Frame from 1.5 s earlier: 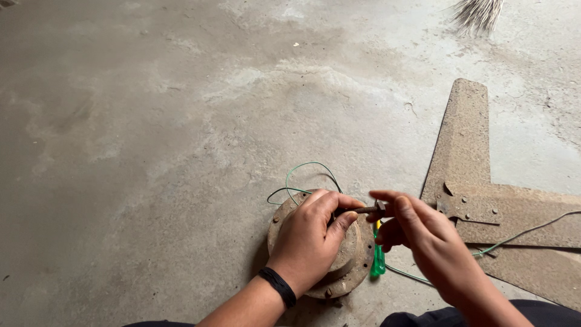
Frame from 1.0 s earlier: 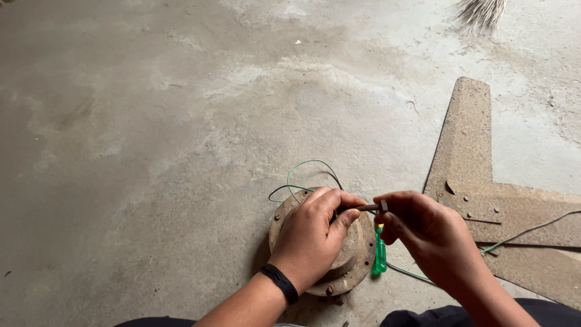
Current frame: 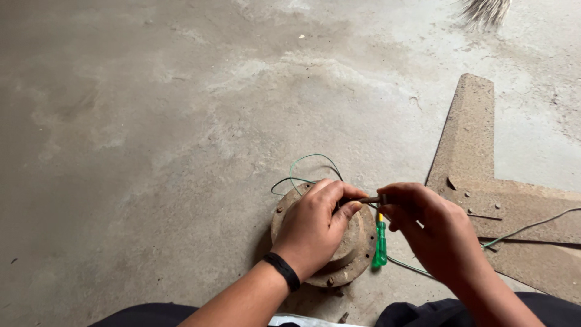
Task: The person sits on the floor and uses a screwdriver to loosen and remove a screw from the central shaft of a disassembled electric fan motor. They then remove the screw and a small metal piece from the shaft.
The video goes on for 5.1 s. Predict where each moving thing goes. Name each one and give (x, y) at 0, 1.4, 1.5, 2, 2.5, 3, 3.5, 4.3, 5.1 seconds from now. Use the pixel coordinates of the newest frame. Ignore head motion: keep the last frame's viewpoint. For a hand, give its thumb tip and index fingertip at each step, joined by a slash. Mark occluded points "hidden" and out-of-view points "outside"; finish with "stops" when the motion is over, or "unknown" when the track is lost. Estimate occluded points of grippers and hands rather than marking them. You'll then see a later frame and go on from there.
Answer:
right hand: (389, 210)/(387, 192) (383, 201)/(378, 210) (386, 199)/(375, 212) (387, 214)/(385, 193) (385, 199)/(377, 206) (383, 219)/(383, 191) (381, 206)/(378, 200) (379, 213)/(379, 198) (384, 215)/(382, 197)

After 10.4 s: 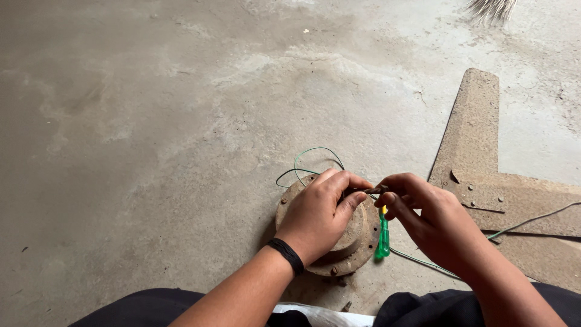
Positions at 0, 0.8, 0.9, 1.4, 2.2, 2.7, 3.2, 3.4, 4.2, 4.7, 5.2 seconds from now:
left hand: (364, 196)/(367, 191) (363, 195)/(367, 191) (364, 195)/(367, 191) (366, 196)/(366, 192) (365, 196)/(367, 192) (365, 195)/(367, 191) (366, 195)/(368, 192) (367, 196)/(367, 192) (363, 212)/(347, 162) (344, 204)/(336, 186) (370, 226)/(353, 182)

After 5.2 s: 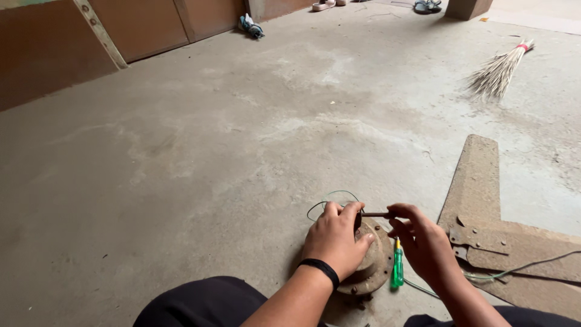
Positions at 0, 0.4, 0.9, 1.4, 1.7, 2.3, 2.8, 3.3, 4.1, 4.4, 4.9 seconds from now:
long rusty bolt: (378, 214) (376, 213) (379, 219) (377, 220) (377, 218) (368, 222) stops
left hand: (370, 239)/(357, 206) (367, 222)/(351, 201) (360, 215)/(355, 215) (358, 215)/(353, 215) (358, 217)/(363, 214) (358, 209)/(355, 210) (359, 208)/(357, 207) (360, 213)/(357, 212) stops
right hand: (392, 226)/(390, 209) (391, 224)/(389, 208) (392, 230)/(391, 216) (387, 233)/(388, 217) (387, 229)/(386, 212) (384, 230)/(381, 220) (381, 229)/(382, 212) (381, 223)/(380, 223) (377, 223)/(378, 214) (378, 221)/(378, 224) (379, 231)/(387, 211)

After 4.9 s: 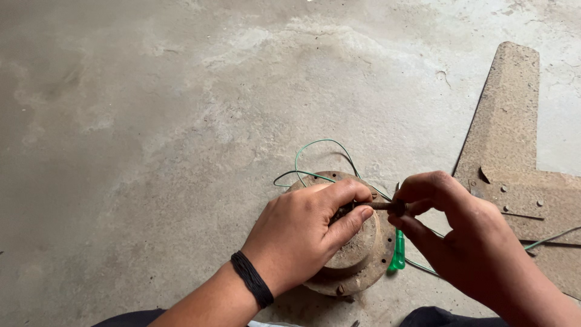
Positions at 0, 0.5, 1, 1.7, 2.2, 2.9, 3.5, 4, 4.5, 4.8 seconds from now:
left hand: (370, 213)/(366, 204) (370, 212)/(364, 206) (370, 210)/(366, 204) (371, 226)/(351, 165) (365, 215)/(364, 193) (360, 214)/(359, 198) stops
right hand: (394, 223)/(406, 194) (394, 222)/(400, 205) (386, 233)/(396, 187) (398, 221)/(400, 196) (399, 222)/(402, 193) (400, 225)/(403, 195) (398, 227)/(403, 195) (394, 230)/(401, 191) (395, 222)/(402, 197) (391, 233)/(400, 191)

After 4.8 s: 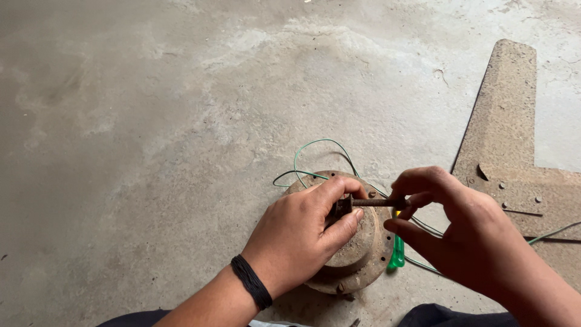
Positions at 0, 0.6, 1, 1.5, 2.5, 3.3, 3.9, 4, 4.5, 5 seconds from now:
right hand: (392, 231)/(400, 189) (399, 223)/(402, 187) (400, 220)/(403, 188) (402, 221)/(405, 193) (395, 221)/(401, 190) (398, 215)/(401, 198) (395, 220)/(400, 193) (396, 220)/(400, 193) (396, 224)/(398, 189) (394, 227)/(401, 187)

